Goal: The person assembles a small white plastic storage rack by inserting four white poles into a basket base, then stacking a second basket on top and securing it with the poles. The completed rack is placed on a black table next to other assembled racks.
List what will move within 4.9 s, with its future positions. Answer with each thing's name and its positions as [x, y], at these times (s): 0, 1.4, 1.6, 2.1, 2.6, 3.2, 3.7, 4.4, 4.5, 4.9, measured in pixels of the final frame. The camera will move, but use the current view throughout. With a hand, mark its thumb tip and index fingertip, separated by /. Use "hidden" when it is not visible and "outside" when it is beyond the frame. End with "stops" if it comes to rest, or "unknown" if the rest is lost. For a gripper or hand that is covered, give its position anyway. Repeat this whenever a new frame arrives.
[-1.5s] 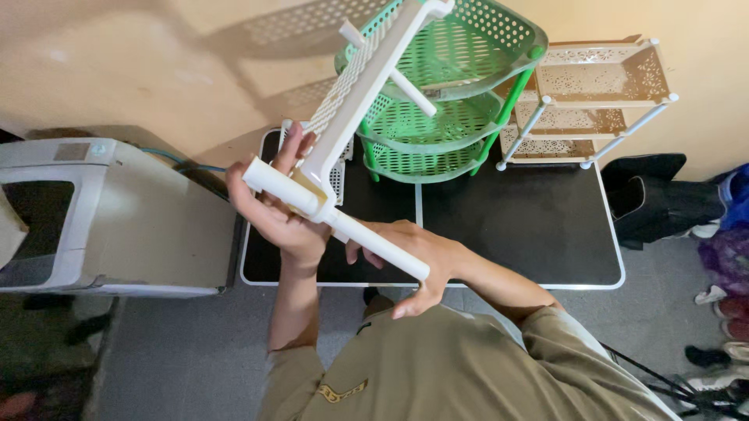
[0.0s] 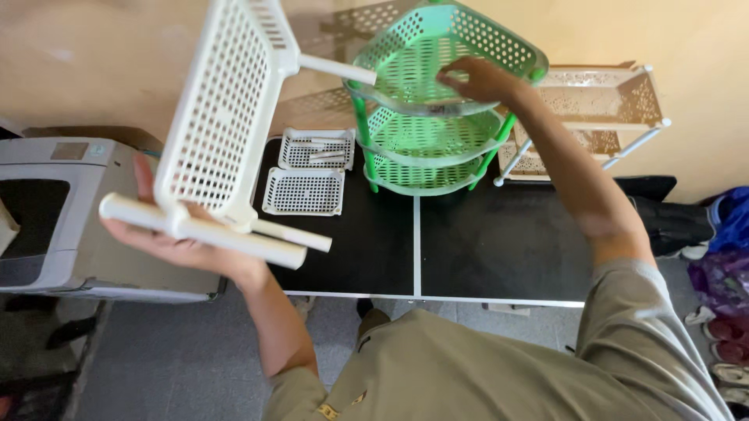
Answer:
white plastic basket base with legs: [228, 108] [438, 142] [419, 161] [394, 160] [405, 162] [393, 174] [399, 191] [360, 104] [398, 85] [444, 24]
white plastic pole: hidden [496, 114] [478, 128] [486, 212] [445, 203] [455, 220] [460, 239] [228, 143] [262, 113] [333, 31]
left hand: [178, 195]/[100, 201] [354, 229]/[337, 176] [369, 208]/[350, 159] [368, 181]/[357, 144] [384, 178]/[330, 137] [382, 198]/[374, 147] [392, 213]/[391, 169] [309, 124]/[276, 106] [338, 104]/[307, 84] [385, 39]/outside
right hand: [440, 80]/[437, 76] [473, 108]/[466, 102] [459, 118]/[457, 102] [499, 182]/[481, 199] [461, 216]/[461, 196] [456, 234]/[453, 222] [476, 226]/[464, 253] [503, 184]/[484, 163] [490, 149]/[479, 131] [579, 10]/[566, 16]

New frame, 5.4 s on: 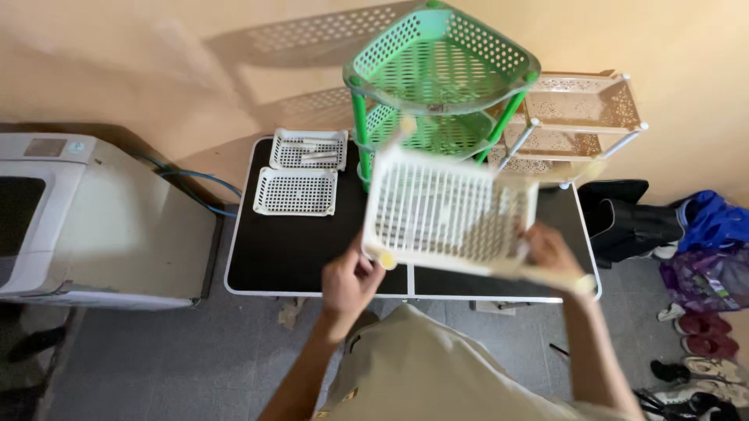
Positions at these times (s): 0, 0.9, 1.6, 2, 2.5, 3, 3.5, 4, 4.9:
white plastic basket base with legs: [451, 213] [428, 259] [427, 252] [427, 252] [427, 252] [427, 252] [427, 252] [427, 252] [433, 256]
cream-white perforated basket: [296, 192] [296, 192] [296, 192] [281, 206] [345, 211] [439, 236] [439, 241] [440, 238] [443, 244]
white plastic pole: [380, 254] [390, 277] [384, 273] [384, 273] hidden hidden hidden hidden hidden
left hand: [383, 261]/[367, 231] [375, 286]/[379, 267] [272, 211]/[261, 212] [264, 224]/[260, 225] [295, 242]/[298, 239] [382, 244]/[382, 249] [388, 246]/[386, 253] [386, 244]/[384, 249] [387, 254]/[392, 248]
right hand: [540, 247]/[539, 231] [447, 233]/[436, 242] [448, 329]/[437, 322] [452, 332]/[436, 325] [449, 241]/[442, 229] [487, 236]/[484, 229] [480, 237]/[478, 229] [481, 236]/[479, 228] [492, 246]/[473, 242]

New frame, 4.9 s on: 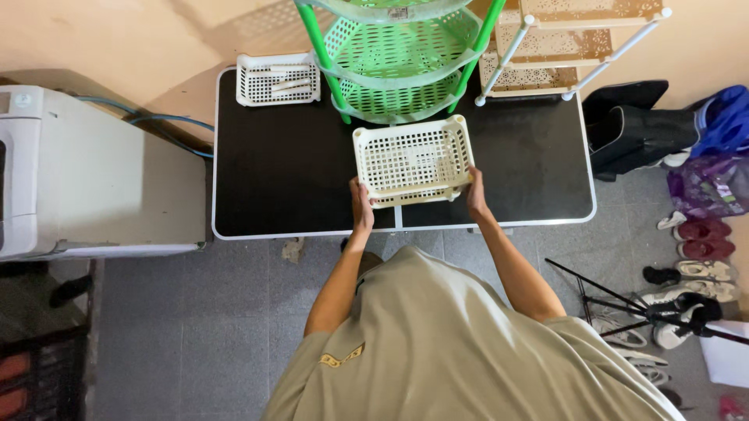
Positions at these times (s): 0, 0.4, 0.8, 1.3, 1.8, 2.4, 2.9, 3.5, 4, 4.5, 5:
white plastic basket base with legs: [414, 175] [420, 174] [417, 160] [439, 143] [436, 147] [419, 144] [417, 163] [409, 167] [455, 184] [489, 188] [474, 193]
cream-white perforated basket: [413, 158] [427, 111] [430, 86] [542, 94] [510, 90] [492, 86] [480, 102] [470, 113] [498, 111] [548, 110] [518, 112]
left hand: [360, 176]/[366, 170] [334, 141]/[347, 146] [319, 133]/[324, 129] [379, 87]/[377, 58] [432, 42]/[429, 77] [415, 17]/[407, 69] [427, 43]/[424, 63] [449, 50]/[433, 87] [437, 106]/[426, 118] [416, 88]/[420, 68] [403, 62]/[427, 78]
right hand: [474, 157]/[455, 155] [522, 139]/[503, 127] [552, 127]/[520, 111] [624, 105]/[575, 78] [591, 99]/[565, 81] [573, 96]/[559, 88] [533, 130]/[509, 129] [515, 141]/[493, 153] [530, 188]/[502, 176] [609, 173]/[599, 165] [557, 152]/[544, 146]

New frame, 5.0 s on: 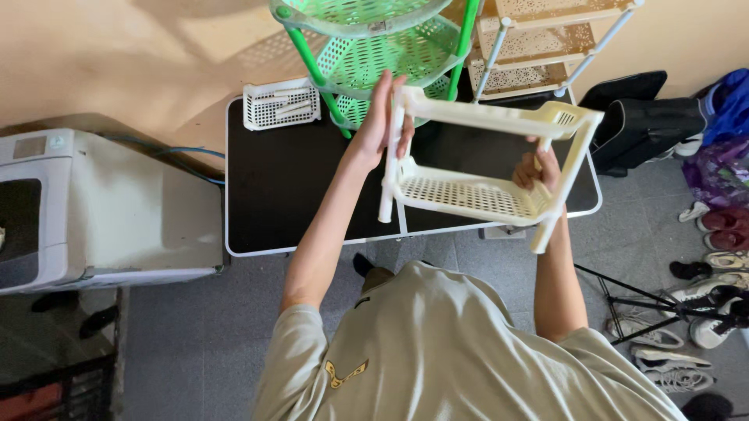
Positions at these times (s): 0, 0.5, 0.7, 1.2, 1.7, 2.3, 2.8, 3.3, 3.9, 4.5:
white plastic basket base with legs: [466, 195] [456, 190] [455, 190] [433, 181] [421, 190] [423, 196] stops
cream-white perforated basket: [497, 115] [468, 122] [466, 120] [438, 156] [421, 177] [426, 183] stops
white perforated basket: [282, 104] [282, 104] [282, 104] [282, 104] [282, 104] [282, 104] [281, 122] [304, 195] [316, 200] [316, 200]
white plastic pole: hidden hidden hidden hidden hidden [305, 127] [309, 137] [327, 206] [329, 201] [331, 195]
left hand: [382, 76]/[409, 90] [363, 113]/[390, 141] [360, 120]/[370, 160] [376, 192]/[379, 173] [381, 193]/[388, 190] [309, 144]/[296, 128] [323, 164]/[312, 147] [340, 235]/[338, 224] [342, 207]/[342, 190] [331, 174]/[326, 162]
right hand: [543, 150]/[531, 145] [530, 152]/[529, 156] [540, 135]/[530, 127] [509, 171]/[493, 174] [474, 179]/[468, 185] [496, 203]/[496, 199] [486, 230]/[478, 243] [486, 211]/[480, 216] [523, 247]/[507, 248] [568, 225]/[554, 216]

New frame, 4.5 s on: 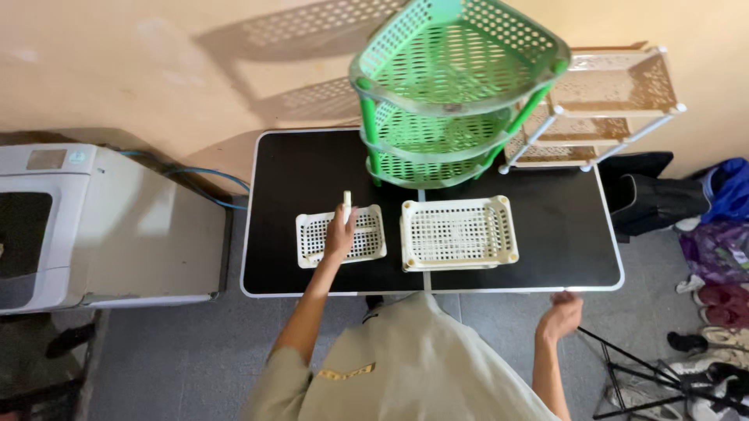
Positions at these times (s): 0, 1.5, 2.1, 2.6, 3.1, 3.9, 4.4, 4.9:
white plastic basket base with legs: [451, 240] [451, 240] [451, 240] [451, 240] [451, 240] [451, 240] [439, 239] [457, 265]
cream-white perforated basket: [460, 232] [460, 232] [460, 232] [460, 232] [460, 232] [460, 232] [444, 229] [479, 217]
white plastic pole: [346, 206] [522, 242] [512, 247] [515, 246] [514, 248] [512, 247] [508, 245] [589, 214]
white plastic pole: hidden [386, 253] [381, 258] [392, 248] [399, 257] [403, 258] [394, 254] [448, 209]
left hand: [356, 212]/[351, 199] [398, 251]/[384, 245] [369, 244]/[375, 245] [381, 228]/[391, 245] [392, 246]/[397, 257] [399, 258]/[406, 253] [409, 262]/[384, 239] [443, 254]/[429, 229]
right hand: [581, 286]/[567, 275] [528, 240]/[530, 237] [508, 249]/[513, 244] [510, 247]/[514, 241] [508, 249]/[513, 245] [496, 256]/[508, 243] [494, 248]/[498, 235] [577, 239]/[552, 235]

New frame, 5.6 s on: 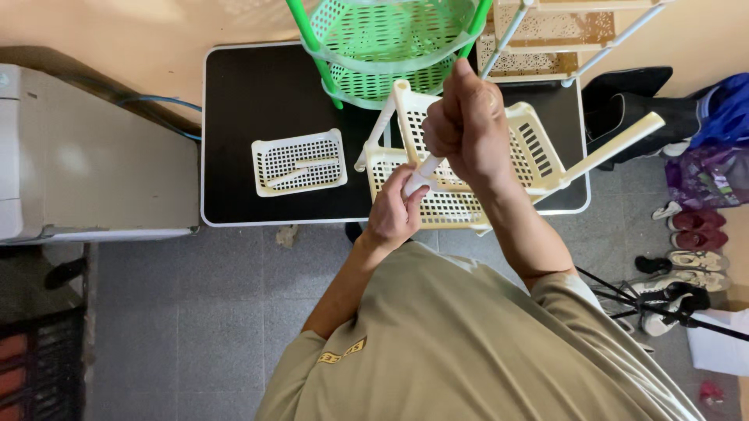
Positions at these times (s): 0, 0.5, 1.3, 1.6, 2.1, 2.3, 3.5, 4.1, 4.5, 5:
white plastic basket base with legs: [435, 199] [430, 190] [403, 158] [405, 177] [396, 197] [395, 205] [475, 159] [417, 166] [424, 167] [425, 162]
cream-white perforated basket: [497, 146] [454, 122] [397, 82] [393, 110] [373, 127] [372, 138] [494, 130] [422, 148] [428, 155] [436, 157]
white plastic pole: [613, 146] [624, 144] [437, 15] [407, 58] [416, 86] [411, 102] [593, 15] [503, 111] stops
white plastic pole: [439, 152] [389, 108] [282, 50] [273, 92] [277, 96] [270, 111] [523, 260] [368, 82] [377, 114] [389, 119]
left hand: [423, 189]/[410, 163] [374, 159]/[364, 142] [291, 101]/[284, 78] outside [436, 5]/[424, 48] [427, 27]/[417, 64] [448, 114]/[455, 96] [409, 171]/[407, 163] [399, 187]/[410, 194] [301, 176]/[293, 170]
right hand: [479, 65]/[476, 118] [592, 149]/[582, 101] [440, 121]/[440, 137] [419, 148]/[422, 163] [421, 160]/[421, 172] [417, 167]/[416, 173] [560, 56]/[560, 27] [477, 178]/[482, 165] [480, 162]/[482, 151] [516, 176]/[508, 166]

